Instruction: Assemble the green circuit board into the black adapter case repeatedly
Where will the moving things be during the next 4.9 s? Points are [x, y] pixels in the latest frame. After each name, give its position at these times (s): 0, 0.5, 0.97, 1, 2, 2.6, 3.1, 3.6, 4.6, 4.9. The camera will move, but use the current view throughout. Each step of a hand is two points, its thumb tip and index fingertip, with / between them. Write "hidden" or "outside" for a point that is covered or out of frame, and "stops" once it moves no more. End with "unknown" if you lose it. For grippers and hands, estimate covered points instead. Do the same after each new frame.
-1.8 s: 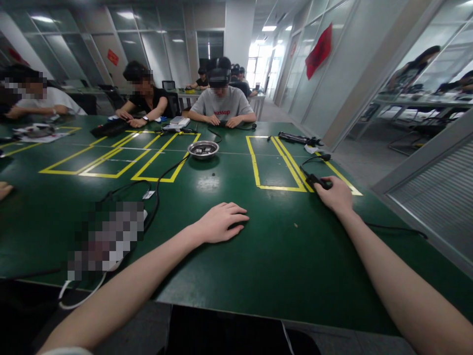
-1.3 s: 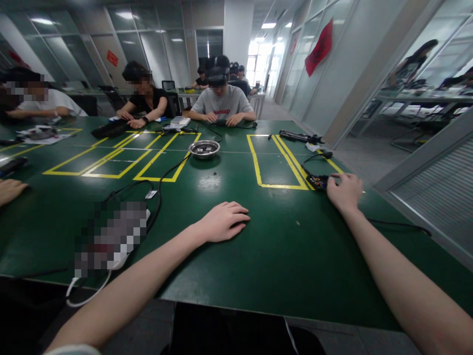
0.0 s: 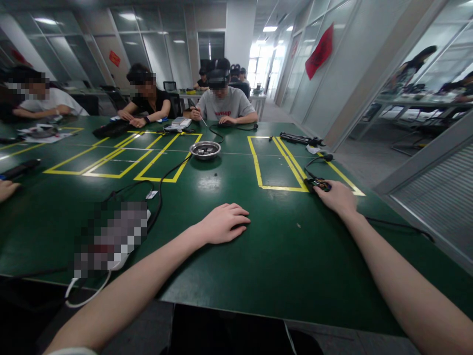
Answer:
green circuit board with attached power cord: [299, 198] [255, 229] [258, 217] [259, 217] [244, 215] [244, 212] [245, 223] [243, 218] stops
black adapter case bottom half: [301, 201] [258, 239] [255, 236] [255, 236] [255, 236] [255, 236] [255, 236] [247, 222] [246, 218] [244, 219]
black adapter case top half: [297, 194] [240, 223] [242, 200] stops
left hand: [245, 229]/[249, 226] [249, 236]/[249, 221] [238, 231]/[247, 219] [237, 231]/[247, 219] [243, 226]/[246, 214] [233, 212]/[236, 208] [230, 224]/[232, 225] [231, 219]/[231, 219] [231, 215]/[232, 218] [231, 215]/[232, 219]

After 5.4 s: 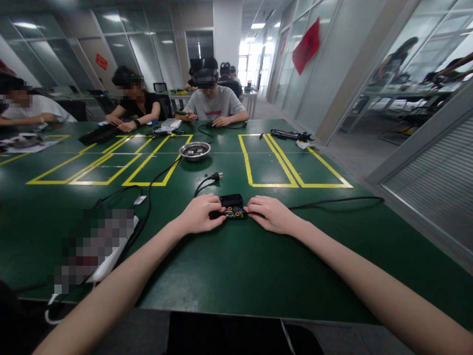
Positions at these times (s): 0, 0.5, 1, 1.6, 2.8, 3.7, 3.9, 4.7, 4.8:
black adapter case top half: [231, 200] [231, 200] [233, 205] [232, 207] [232, 215] [231, 214] [233, 213] [242, 211] [242, 213]
left hand: [224, 218]/[222, 219] [219, 203]/[219, 202] [223, 205]/[224, 200] [220, 206]/[224, 204] [237, 225]/[221, 221] [237, 223]/[238, 217] [235, 222]/[237, 212] [235, 218]/[241, 205] [235, 220]/[240, 207]
right hand: [249, 215]/[245, 218] [246, 206]/[240, 200] [246, 205]/[246, 205] [245, 209]/[244, 204] [242, 227]/[244, 217] [239, 220]/[241, 224] [243, 220]/[236, 219] [241, 210]/[246, 207] [241, 211]/[244, 210]

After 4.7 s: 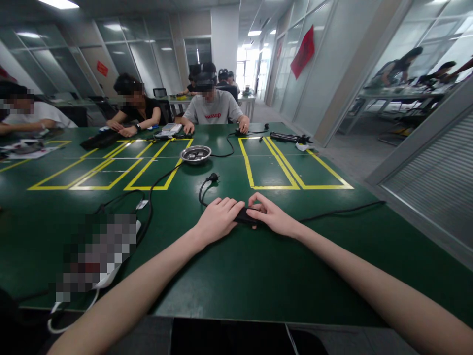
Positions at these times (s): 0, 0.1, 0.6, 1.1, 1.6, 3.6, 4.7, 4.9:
black adapter case bottom half: [246, 219] [246, 221] [249, 224] [251, 208] [333, 165] [314, 185] [314, 184] [304, 185]
black adapter case top half: [246, 214] [246, 216] [249, 220] [252, 204] [333, 160] [322, 177] [314, 177] [302, 180]
left hand: [237, 222]/[243, 208] [238, 223]/[242, 210] [239, 229]/[241, 217] [240, 224]/[244, 200] [240, 231]/[248, 216] [240, 231]/[246, 217] stops
right hand: [244, 213]/[249, 210] [244, 214]/[246, 213] [244, 234]/[248, 225] [249, 213]/[257, 210] [326, 163]/[334, 170] [321, 177]/[325, 179] [314, 183]/[319, 178] [302, 184]/[306, 179]

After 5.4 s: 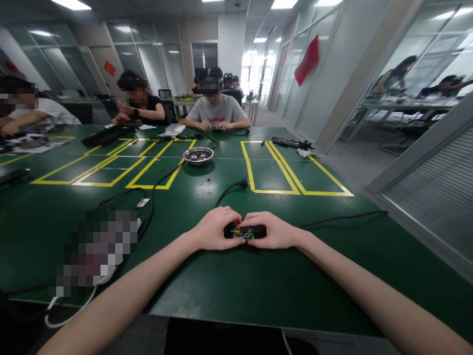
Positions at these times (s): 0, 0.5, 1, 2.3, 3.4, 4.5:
green circuit board with attached power cord: [244, 234] [244, 219] [242, 222] [237, 224] [237, 217] [237, 219]
black adapter case bottom half: [243, 243] [241, 239] [241, 239] [237, 229] [237, 221] [237, 223]
black adapter case top half: [232, 229] [236, 208] stops
left hand: [243, 243]/[242, 227] [229, 235]/[240, 213] [232, 232]/[240, 216] [229, 227]/[227, 225] [227, 226]/[226, 222] [224, 211]/[223, 210]
right hand: [249, 245]/[236, 233] [251, 228]/[260, 221] [251, 224]/[254, 226] [247, 224]/[251, 229] [252, 222]/[244, 222] [247, 210]/[249, 210]

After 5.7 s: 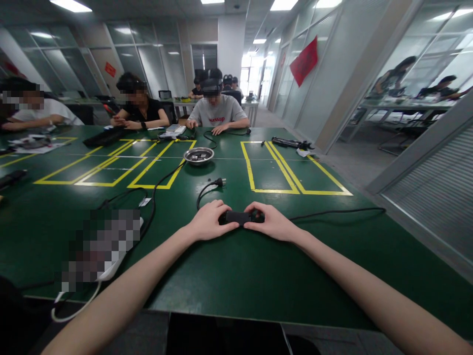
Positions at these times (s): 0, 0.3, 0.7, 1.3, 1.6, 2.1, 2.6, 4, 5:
black adapter case bottom half: [238, 222] [237, 223] [237, 220] [239, 222] [240, 223] [246, 221] [245, 225] [307, 187] [312, 187]
black adapter case top half: [238, 217] [237, 218] [237, 215] [239, 217] [240, 218] [246, 216] [245, 220] [307, 183] [317, 181]
left hand: [236, 226]/[231, 217] [236, 231]/[230, 220] [234, 223]/[235, 215] [235, 226]/[238, 215] [234, 229]/[236, 217] [241, 225]/[246, 209] [242, 231]/[241, 217] stops
right hand: [244, 226]/[244, 217] [242, 230]/[249, 221] [241, 223]/[248, 222] [243, 225]/[234, 218] [247, 228]/[235, 217] [246, 210]/[248, 212] [245, 232]/[241, 222] [304, 188]/[306, 182] unknown

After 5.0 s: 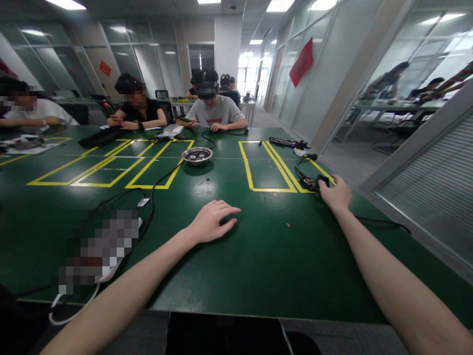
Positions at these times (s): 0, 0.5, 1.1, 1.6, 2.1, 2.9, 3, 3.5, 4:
green circuit board with attached power cord: hidden [314, 181] [298, 185] [241, 231] [242, 223] [237, 215] [238, 217] [237, 223] [237, 223]
black adapter case bottom half: [309, 186] [312, 186] [292, 189] [244, 241] [241, 232] [241, 232] [241, 232] [241, 232] [239, 226]
black adapter case top half: [313, 180] [318, 179] [291, 184] [229, 227] [236, 207] stops
left hand: [235, 221]/[241, 215] [236, 223]/[241, 217] [236, 224]/[242, 220] [242, 248]/[236, 232] [235, 234]/[239, 217] [225, 216]/[225, 217] [225, 217]/[225, 219] [226, 223]/[226, 225] [227, 225]/[228, 223]

